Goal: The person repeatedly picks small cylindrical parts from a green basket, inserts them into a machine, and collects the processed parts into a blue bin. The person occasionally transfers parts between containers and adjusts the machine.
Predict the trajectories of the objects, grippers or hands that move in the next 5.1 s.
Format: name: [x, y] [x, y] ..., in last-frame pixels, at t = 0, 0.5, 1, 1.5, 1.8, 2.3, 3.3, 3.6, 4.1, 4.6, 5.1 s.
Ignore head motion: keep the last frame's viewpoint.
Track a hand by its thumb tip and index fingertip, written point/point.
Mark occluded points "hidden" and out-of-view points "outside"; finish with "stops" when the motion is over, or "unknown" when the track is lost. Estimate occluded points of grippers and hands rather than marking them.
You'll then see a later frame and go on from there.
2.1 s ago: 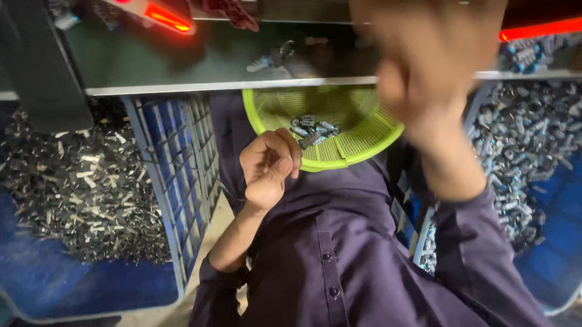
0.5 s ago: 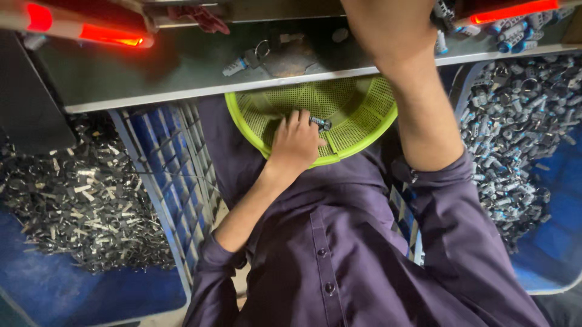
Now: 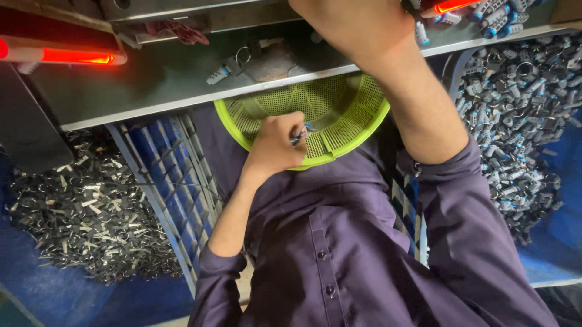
grey lock cylinder with blue cap: [298, 135] [309, 151] [317, 136] [335, 96] hidden hidden hidden hidden hidden hidden hidden
black-headed keys on a ring: hidden [264, 158] [287, 150] [302, 162] [294, 149] hidden hidden hidden hidden hidden hidden
grey lock cylinder with blue cap: hidden hidden hidden hidden hidden hidden [319, 113] outside outside outside hidden
left hand: [299, 143]/[293, 137] [275, 160]/[270, 149] [296, 147]/[291, 138] [284, 163]/[289, 154] [292, 142]/[298, 136] [268, 151]/[280, 147] [136, 305]/[122, 299] [299, 140]/[294, 126] [303, 137]/[298, 131] [296, 155]/[284, 149] [281, 148]/[288, 138]

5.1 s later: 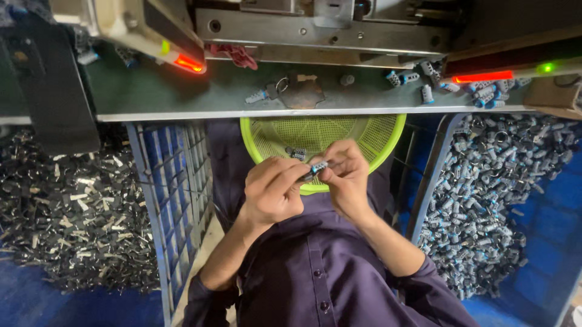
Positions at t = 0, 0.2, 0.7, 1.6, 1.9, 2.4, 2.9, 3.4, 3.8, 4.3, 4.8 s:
grey lock cylinder with blue cap: [318, 167] [315, 164] [369, 30] hidden hidden hidden hidden hidden hidden hidden hidden
grey lock cylinder with blue cap: hidden hidden hidden hidden [280, 180] [299, 163] [342, 115] hidden hidden hidden hidden
left hand: [294, 172]/[304, 163] [295, 172]/[305, 162] [292, 167]/[292, 163] [288, 180]/[287, 184] [273, 177]/[268, 169] [288, 165]/[283, 162] [229, 175]/[232, 168] [304, 167]/[306, 163] [302, 179]/[308, 173] [347, 197]/[343, 175] [322, 184]/[323, 177]
right hand: [323, 174]/[330, 154] [314, 169]/[322, 155] [383, 36]/[389, 43] [349, 39]/[342, 40] [295, 169]/[288, 164] [300, 165]/[312, 154] [337, 114]/[358, 114] [346, 9]/[335, 18] [326, 156]/[326, 146] [445, 137]/[431, 141] unknown

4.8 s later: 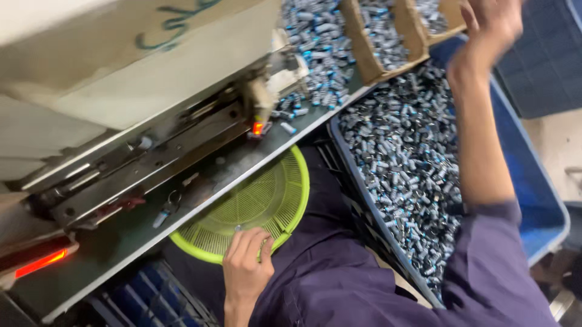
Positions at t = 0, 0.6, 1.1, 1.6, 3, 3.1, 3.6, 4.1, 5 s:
handful of lock cylinders with keys: hidden hidden hidden hidden [429, 194] [428, 198] [435, 194] [472, 164] [244, 224]
left hand: [271, 237]/[267, 231] [290, 249]/[283, 228] [392, 205]/[419, 175] [404, 200]/[448, 171] [414, 197]/[448, 173] [412, 201]/[446, 176] [418, 201]/[443, 172] [445, 166]/[478, 131] [250, 239]/[241, 207]

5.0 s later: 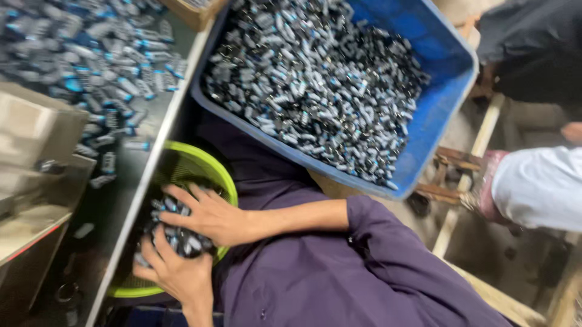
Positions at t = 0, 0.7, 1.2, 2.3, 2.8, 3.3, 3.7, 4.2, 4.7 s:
handful of lock cylinders with keys: [180, 234] [183, 213] [183, 213] [183, 213] [183, 213] [183, 213] hidden hidden hidden
handful of lock cylinders with keys: hidden hidden hidden [326, 117] [341, 112] [331, 105] [183, 233] [185, 206] [185, 206]
left hand: [196, 243]/[161, 226] [315, 134]/[327, 95] [312, 125]/[326, 81] [310, 119]/[310, 101] [323, 103]/[326, 97] [297, 117]/[299, 96] [186, 246]/[154, 237] [183, 246]/[146, 240] [178, 254]/[165, 258]
right hand: [207, 238]/[162, 216] [305, 122]/[334, 65] [304, 135]/[320, 62] [304, 129]/[313, 92] [315, 123]/[332, 92] [298, 130]/[316, 98] [196, 231]/[162, 235] [207, 201]/[190, 179] [196, 183]/[185, 182]

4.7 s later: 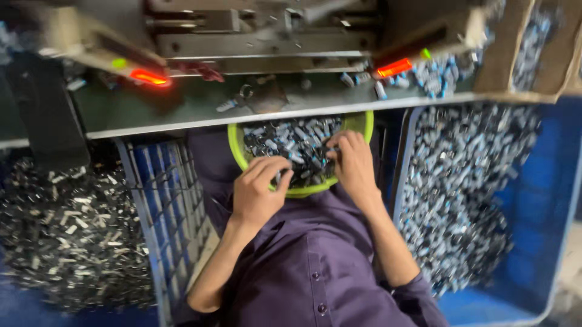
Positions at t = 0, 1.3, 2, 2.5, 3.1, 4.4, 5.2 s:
grey lock cylinder with blue cap: hidden [305, 139] [287, 23] hidden hidden hidden hidden
black-headed keys on a ring: hidden [257, 170] [232, 165] [184, 180] [231, 183] hidden hidden
grey lock cylinder with blue cap: hidden hidden hidden [227, 163] [270, 154] hidden hidden
left hand: [290, 172]/[286, 164] [277, 166]/[249, 169] [266, 167]/[252, 176] [223, 182]/[228, 180] [259, 161]/[242, 151] [309, 160]/[314, 152] [277, 180]/[277, 174]
right hand: [332, 153]/[333, 145] [299, 141]/[314, 134] [308, 18]/[306, 21] [261, 153]/[257, 135] [274, 157]/[283, 142] [320, 136]/[323, 128] [309, 145]/[321, 137]

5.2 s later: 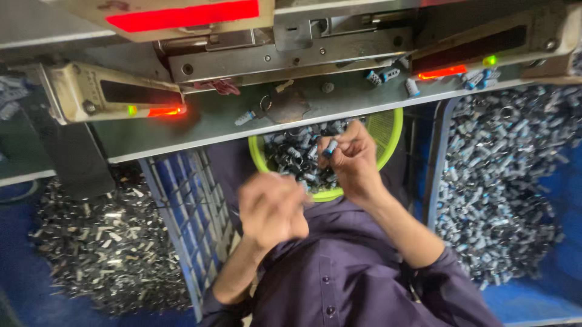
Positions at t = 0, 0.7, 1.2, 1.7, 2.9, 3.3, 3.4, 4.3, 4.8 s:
grey lock cylinder with blue cap: [331, 148] [288, 33] [288, 33] hidden hidden hidden hidden hidden hidden
grey lock cylinder with blue cap: hidden hidden hidden [299, 159] [256, 32] [256, 32] [256, 32] hidden hidden
grey lock cylinder with blue cap: hidden hidden hidden hidden hidden hidden hidden [293, 198] [321, 194]
left hand: [301, 191]/[301, 185] [257, 191]/[265, 194] [288, 179]/[284, 169] [222, 227]/[234, 218] outside outside outside [166, 202]/[121, 152] outside
right hand: [331, 148]/[343, 138] [310, 83]/[303, 69] [295, 178]/[299, 170] [298, 165]/[309, 155] [301, 217]/[296, 201] [283, 228]/[275, 217] [287, 229]/[278, 217] [294, 198]/[284, 192] [325, 192]/[311, 200]

